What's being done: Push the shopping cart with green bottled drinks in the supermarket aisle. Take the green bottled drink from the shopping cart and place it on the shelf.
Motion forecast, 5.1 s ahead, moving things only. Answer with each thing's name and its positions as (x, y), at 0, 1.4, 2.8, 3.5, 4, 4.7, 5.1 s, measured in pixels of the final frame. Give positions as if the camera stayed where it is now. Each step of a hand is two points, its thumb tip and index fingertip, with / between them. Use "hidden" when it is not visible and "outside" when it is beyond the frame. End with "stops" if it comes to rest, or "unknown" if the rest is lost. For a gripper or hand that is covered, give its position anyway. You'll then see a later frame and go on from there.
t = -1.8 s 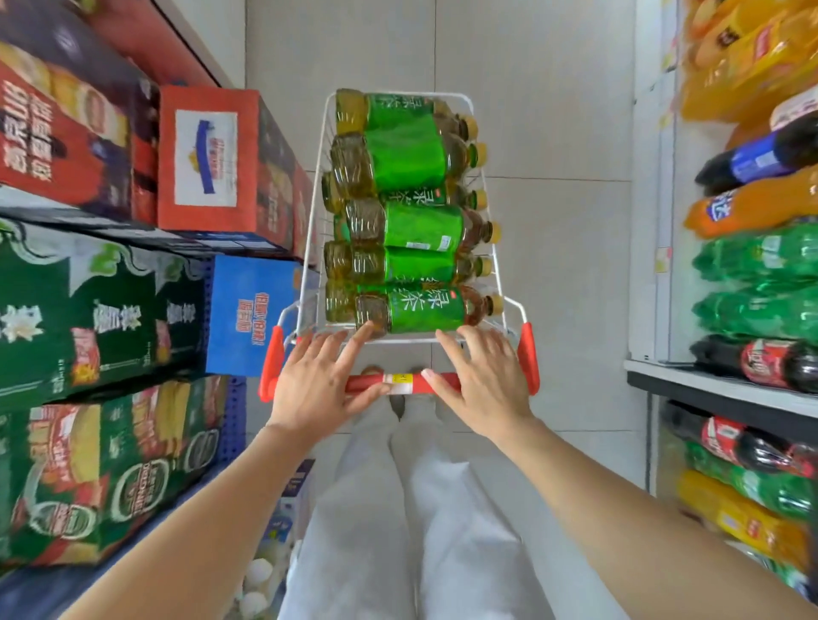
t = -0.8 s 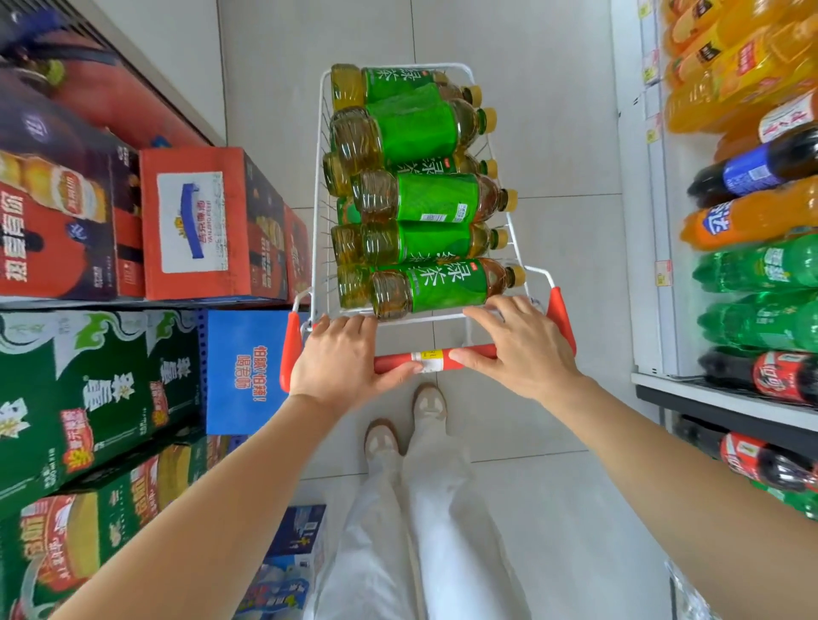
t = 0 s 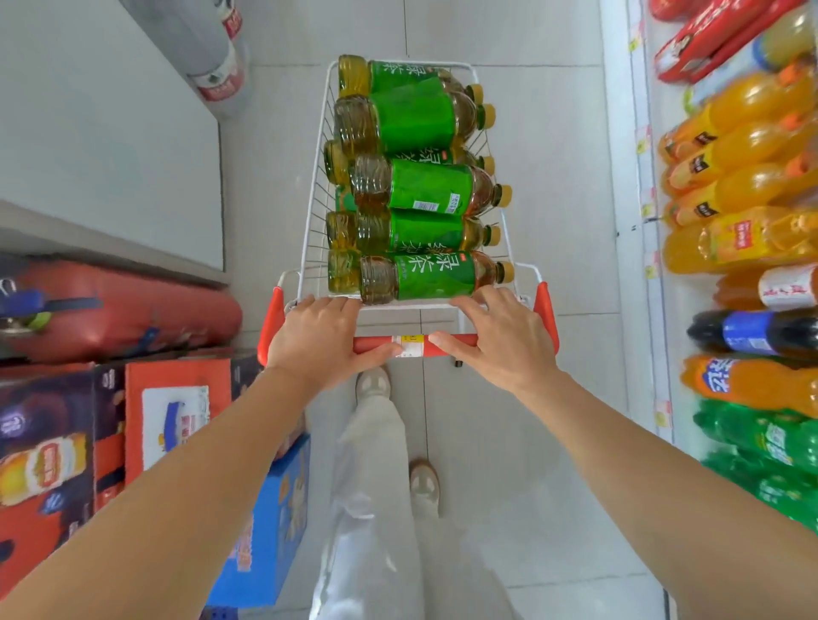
white wire shopping cart with red handle: (409, 211) outside outside outside outside outside outside
yellowish green tea bottle: (412, 118) (412, 118) (412, 118) (412, 118) (412, 118) (412, 118) outside
amber green tea bottle: (428, 187) (428, 187) (428, 187) (428, 187) (428, 187) (428, 187) outside
left hand: (401, 342)/(355, 314) outside outside outside outside outside outside
right hand: (433, 330)/(455, 299) outside outside outside outside outside outside

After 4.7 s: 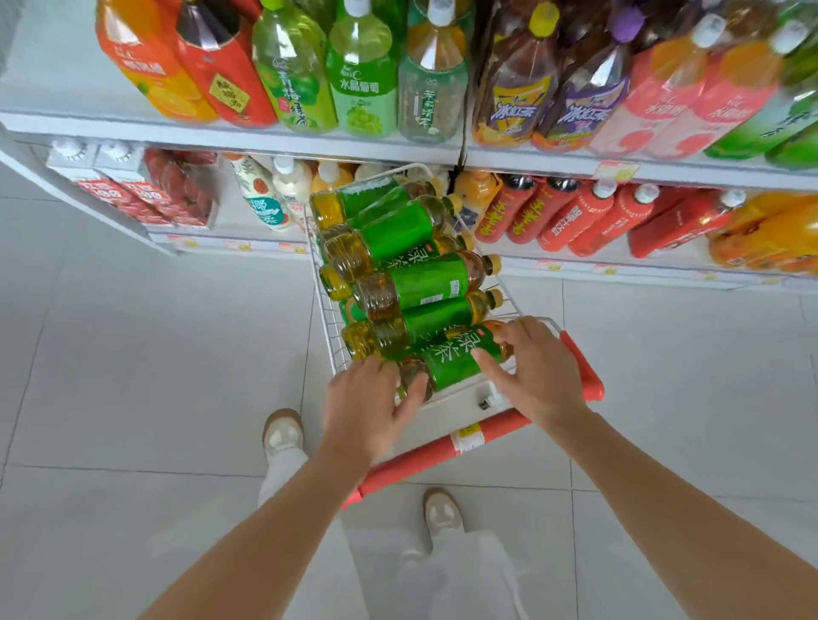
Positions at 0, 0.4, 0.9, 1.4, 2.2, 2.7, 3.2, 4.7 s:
yellowish green tea bottle: (391, 234) (408, 234) (391, 239) (230, 210) outside outside outside outside
amber green tea bottle: (426, 283) (436, 297) (440, 301) (300, 225) outside outside outside outside
left hand: (421, 371)/(391, 389) (397, 242)/(389, 207) (380, 241)/(376, 233) (185, 213)/(212, 197) outside outside outside outside
right hand: (476, 348)/(494, 334) (410, 251)/(478, 268) (405, 264)/(457, 287) (191, 210)/(226, 184) outside outside outside outside

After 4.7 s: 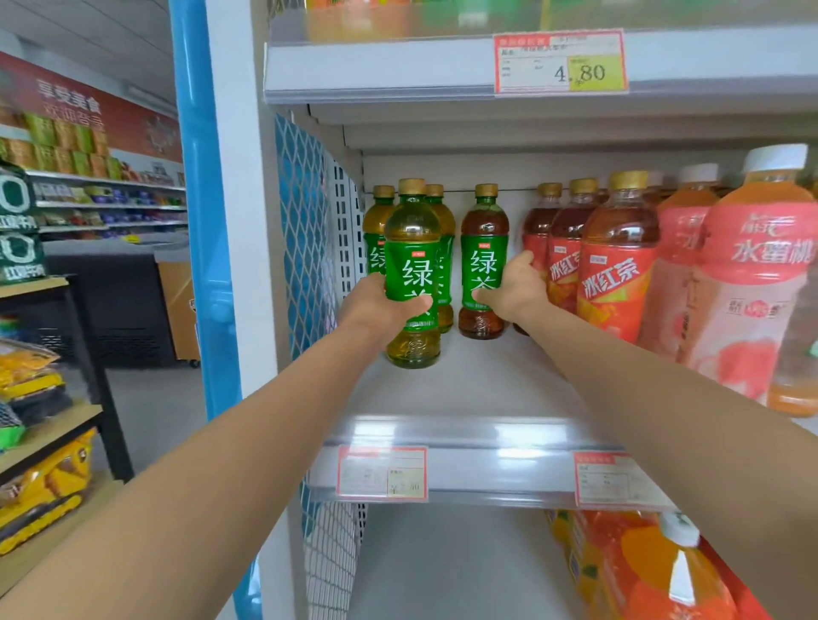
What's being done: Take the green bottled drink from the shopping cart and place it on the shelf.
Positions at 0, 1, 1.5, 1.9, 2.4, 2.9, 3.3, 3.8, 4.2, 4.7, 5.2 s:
yellowish green tea bottle: (413, 275) (384, 252) stops
amber green tea bottle: (483, 262) (478, 257) (489, 283) (489, 283) (489, 283) (489, 283) (489, 283) (489, 283) (489, 283) hidden hidden
yellowish green tea bottle: outside outside outside outside outside outside outside outside (518, 316) (414, 264) (424, 267)
amber green tea bottle: hidden hidden hidden hidden hidden hidden hidden outside (673, 356) (502, 259) (489, 264)
left hand: (434, 296)/(411, 291) (402, 294)/(347, 269) (485, 324)/(490, 321) outside outside outside outside outside/(783, 618) (563, 358)/(467, 327) (446, 269)/(378, 264) (460, 293)/(395, 273)
right hand: (474, 297)/(517, 262) (465, 276)/(505, 245) (536, 306)/(529, 306) outside unknown

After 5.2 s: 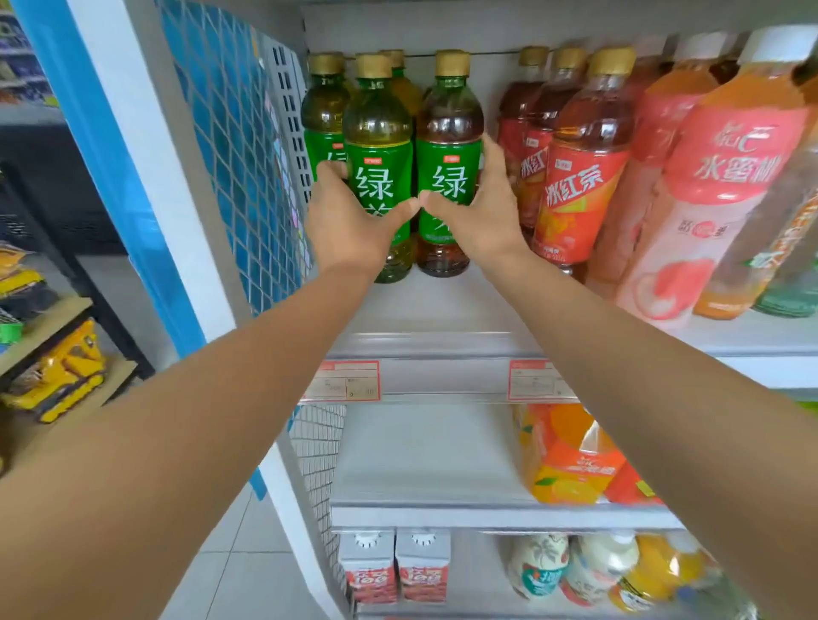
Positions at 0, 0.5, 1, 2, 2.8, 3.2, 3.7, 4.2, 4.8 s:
yellowish green tea bottle: (378, 169) (390, 157) (407, 175) (407, 175) (407, 175) (407, 175) hidden hidden hidden
amber green tea bottle: hidden hidden hidden outside outside (720, 546) (357, 214) (320, 188) (316, 179)
yellowish green tea bottle: hidden hidden hidden outside outside outside (464, 206) (404, 174) (391, 175)
left hand: (417, 199)/(348, 175) (410, 219)/(365, 212) (420, 231)/(407, 236) outside outside outside/(709, 549) (401, 247)/(353, 213) (350, 223)/(311, 190) (351, 249)/(299, 215)
right hand: (417, 207)/(457, 146) (438, 220)/(473, 189) (482, 251)/(489, 231) outside outside (814, 610)/outside (437, 222)/(475, 198) (372, 195)/(439, 142) (386, 252)/(420, 213)

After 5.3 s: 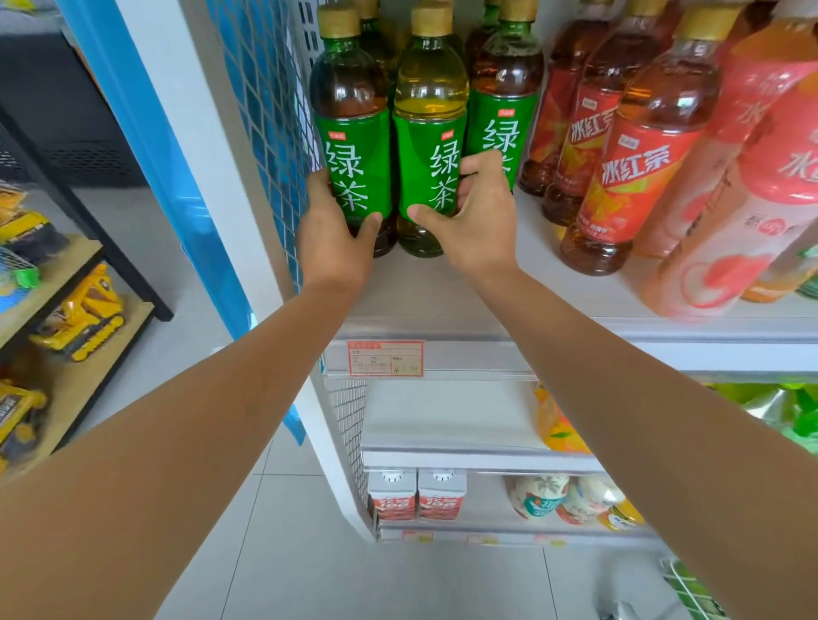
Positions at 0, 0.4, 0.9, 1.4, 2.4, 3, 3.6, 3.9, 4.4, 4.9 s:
yellowish green tea bottle: (812, 531) (812, 531) (812, 531) outside outside (513, 432) (400, 185) (369, 164) (347, 169) (343, 167)
yellowish green tea bottle: outside outside outside outside outside (631, 479) (528, 162) (519, 164) (510, 139) (546, 144)
left hand: (374, 215)/(335, 173) (474, 281)/(465, 248) outside outside/(778, 519) outside/(809, 539) (530, 499)/(481, 421) (445, 219)/(370, 183) (412, 205)/(337, 165) (384, 217)/(316, 178) (504, 325)/(475, 252)
right hand: (407, 207)/(460, 171) (547, 260)/(557, 245) outside outside outside (589, 521)/(629, 434) (495, 207)/(551, 152) (493, 219)/(542, 159) (485, 200)/(533, 147) (617, 293)/(634, 268)

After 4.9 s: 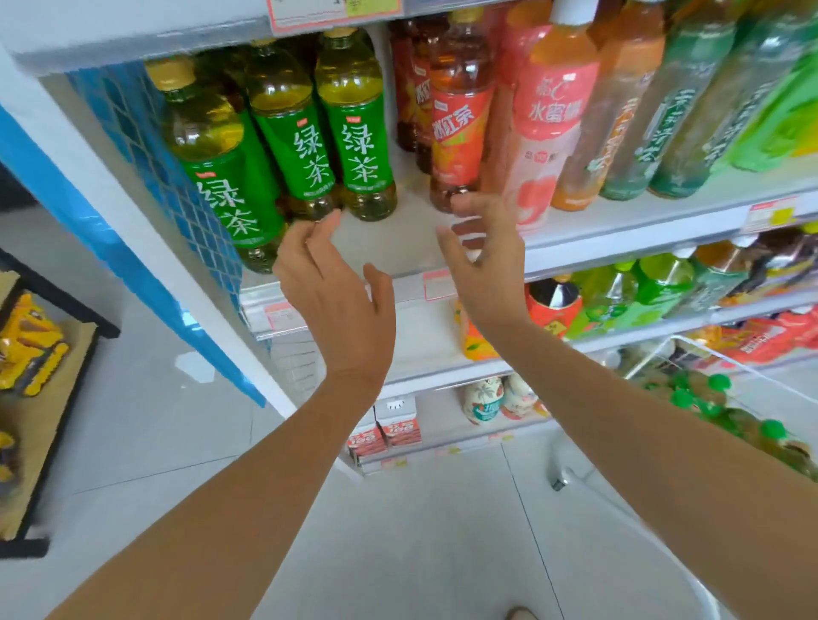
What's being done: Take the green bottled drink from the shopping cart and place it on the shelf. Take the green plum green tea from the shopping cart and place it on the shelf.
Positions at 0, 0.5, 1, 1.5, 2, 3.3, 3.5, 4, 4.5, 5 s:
yellowish green tea bottle: (782, 485) (782, 485) (787, 489) (783, 497) (687, 391) (300, 160) (293, 165) (299, 162) hidden hidden
yellowish green tea bottle: outside outside outside outside (751, 412) (396, 141) (392, 145) (391, 148) hidden hidden
left hand: (364, 267)/(329, 217) (729, 463)/(733, 459) outside/(780, 499) (804, 511)/(755, 487) (701, 434)/(688, 402) (333, 209)/(275, 178) (335, 212)/(280, 188) (369, 283)/(342, 259) (653, 444)/(642, 426) (666, 445)/(655, 416)
right hand: (446, 227)/(456, 206) (800, 491)/(813, 486) outside outside (738, 414)/(772, 385) (381, 172)/(428, 104) (378, 180)/(425, 113) (446, 242)/(467, 210) (714, 435)/(717, 423) (715, 506)/(715, 479)

